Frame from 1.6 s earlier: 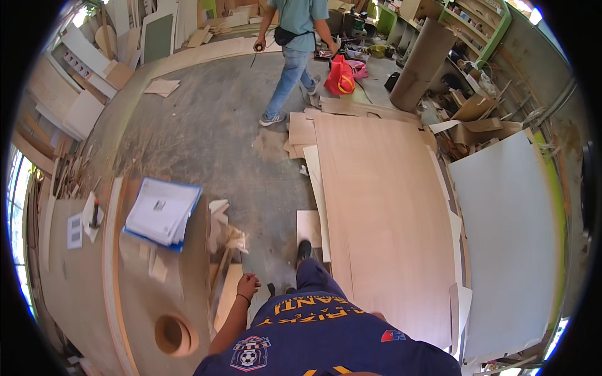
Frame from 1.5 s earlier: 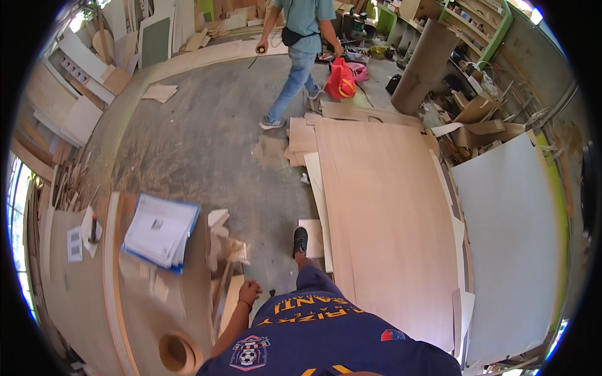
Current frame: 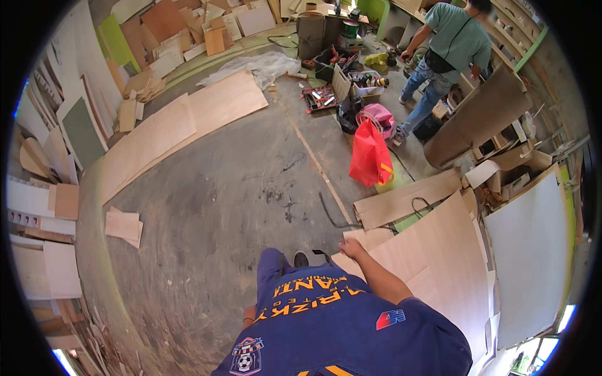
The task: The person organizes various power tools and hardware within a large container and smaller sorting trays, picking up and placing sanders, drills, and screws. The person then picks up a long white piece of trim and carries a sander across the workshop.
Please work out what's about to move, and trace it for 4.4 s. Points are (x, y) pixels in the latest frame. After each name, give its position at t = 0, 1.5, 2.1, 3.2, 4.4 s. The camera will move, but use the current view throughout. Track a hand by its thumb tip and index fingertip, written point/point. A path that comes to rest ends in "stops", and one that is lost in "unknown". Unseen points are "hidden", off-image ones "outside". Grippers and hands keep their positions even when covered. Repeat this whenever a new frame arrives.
red angle grinder with sanding disc and black cord: hidden (333, 57) (333, 57) (338, 62) (307, 32)
left hand: (256, 307)/(256, 309) (240, 88)/(238, 93) (254, 53)/(253, 56) (272, 41)/(264, 42) (301, 33)/(303, 41)
right hand: (339, 249)/(341, 244) (316, 91)/(317, 93) (303, 65)/(305, 69) (330, 74)/(337, 76) (294, 36)/(302, 41)

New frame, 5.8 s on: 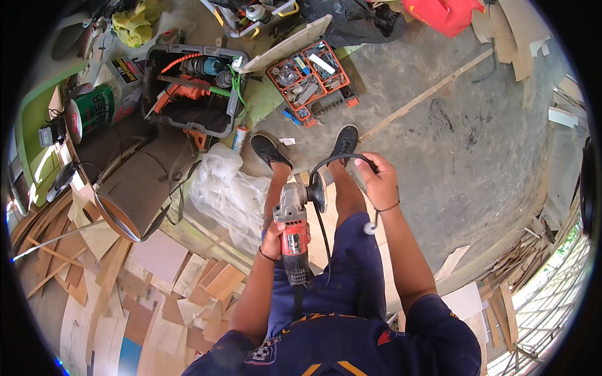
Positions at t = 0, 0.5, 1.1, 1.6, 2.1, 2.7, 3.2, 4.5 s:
red angle grinder with sanding disc and black cord: (294, 235) (286, 225) (287, 217) (234, 184) (213, 187) (193, 181) (190, 181) (206, 178)
red angle grinder with green cord: (222, 80) (222, 80) (222, 80) (222, 80) (222, 80) (229, 78) (225, 84) (209, 79)
left hand: (281, 225)/(303, 221) (243, 208)/(294, 195) (243, 201)/(288, 183) (201, 190)/(225, 163) (187, 201)/(195, 173) (185, 186)/(191, 161) stops
right hand: (357, 162)/(358, 159) (367, 200)/(367, 195) (326, 209)/(323, 197) (317, 169)/(316, 166) (236, 106)/(232, 102) (237, 79)/(222, 66) (234, 71)/(219, 73) (223, 68)/(208, 59)

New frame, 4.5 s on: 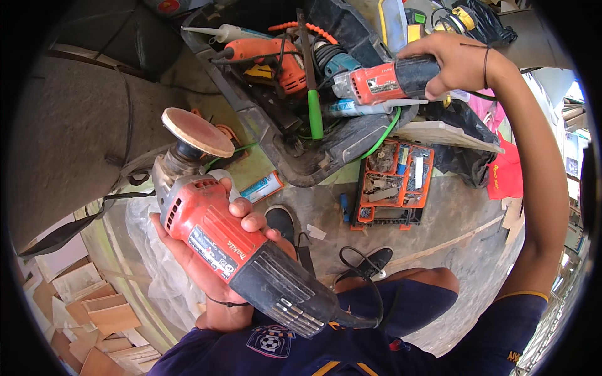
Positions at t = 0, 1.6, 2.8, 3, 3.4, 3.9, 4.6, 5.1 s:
red angle grinder with sanding disc and black cord: (230, 249) (261, 249) (265, 264) (246, 258) (254, 255) (247, 254) (240, 257) (254, 261)
red angle grinder with green cord: (393, 80) (383, 98) stops
orange hardware organizer with translucent lid: (395, 179) (384, 186) (398, 211) (381, 204) stops
small clear bag of hardware: (381, 158) (381, 158) (381, 158) (381, 158) (359, 189) (376, 200) (372, 181) (372, 181)
left hand: (157, 220)/(224, 181) (228, 226)/(275, 171) (235, 256)/(277, 192) (221, 237)/(257, 182) (231, 216)/(272, 179) (221, 210)/(264, 176) (221, 208)/(262, 173) (235, 216)/(276, 178)
right hand: (438, 96)/(408, 59) (384, 178)/(390, 163) (474, 128)/(472, 115) (439, 176)/(437, 164) (366, 199)/(363, 188) (384, 212)/(386, 203) (364, 229)/(359, 216) (362, 247)/(357, 233)

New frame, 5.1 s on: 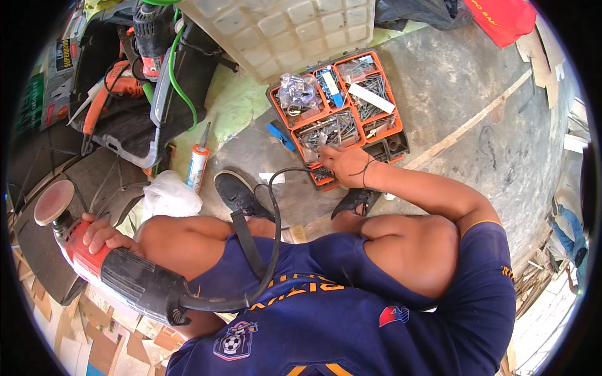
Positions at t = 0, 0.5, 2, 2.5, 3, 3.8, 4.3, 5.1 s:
orange hardware organizer with translucent lid: (335, 111) (335, 111) (335, 111) (335, 111) (335, 111) (340, 112) (338, 111) (386, 106)
small flat white strip: (372, 98) (373, 99) (323, 142) stops
small round metal nut: hidden hidden hidden (379, 80) (406, 77) hidden hidden hidden
left hand: (83, 243)/(83, 209) (81, 234)/(87, 200) (85, 267)/(88, 205) (85, 261)/(89, 202) (85, 263)/(89, 205) (82, 271)/(88, 207) (86, 278)/(86, 210) (85, 268)/(89, 201)
right hand: (339, 173)/(322, 159) (384, 112)/(386, 93) (369, 96)/(363, 91) (382, 79)/(374, 73) (412, 68)/(402, 67) (388, 83)/(394, 82) (385, 88)/(392, 92) (431, 100)/(432, 107)

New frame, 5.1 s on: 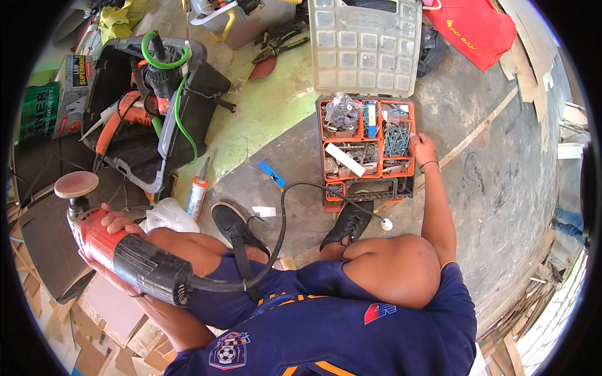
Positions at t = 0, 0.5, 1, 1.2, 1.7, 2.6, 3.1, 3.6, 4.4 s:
red angle grinder with sanding disc and black cord: (119, 252) (117, 257) (124, 271) (118, 261) (106, 204) (99, 179) (108, 191) (109, 216) (105, 218)
orange electric drill: (122, 111) (122, 111) (122, 111) (122, 111) (122, 111) (122, 111) (122, 111) (119, 120) outside
left hand: (89, 255)/(103, 202) (89, 260)/(101, 208) (84, 279)/(100, 232) (87, 277)/(98, 225) (84, 209)/(101, 174) (82, 189)/(94, 151) (92, 198)/(102, 167) (93, 226)/(102, 191) (87, 228)/(98, 192)
right hand: (412, 133)/(414, 140) (425, 121)/(423, 117) (305, 97)/(304, 91) (207, 106)/(203, 98) (180, 116)/(180, 113) (182, 120)/(179, 117) (156, 125)/(139, 115) (131, 118)/(121, 118) unknown

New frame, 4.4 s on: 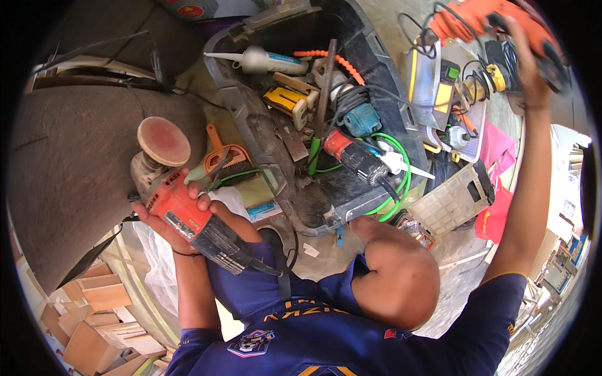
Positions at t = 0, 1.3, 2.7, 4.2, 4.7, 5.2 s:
red angle grinder with sanding disc and black cord: (188, 218) (180, 220) (179, 216) (182, 236) (178, 232) (176, 228)
red angle grinder with green cord: (354, 156) (346, 153) (393, 51) hidden (388, 62) (388, 62)
orange electric drill: (489, 19) hidden (362, 21) stops
teal trim router wrapped in its cord: (352, 105) (352, 105) (352, 105) (340, 104) (339, 120) (311, 159)
left hand: (135, 206)/(184, 169) (129, 212)/(178, 171) (129, 212)/(174, 174) (129, 234)/(173, 185) (130, 231)/(170, 187) (128, 227)/(168, 183)
right hand: (510, 30)/(507, 3) (362, 181)/(358, 142) (385, 61)/(403, 54) (336, 122)/(353, 86) (345, 146)/(358, 110) (312, 181)/(323, 147)

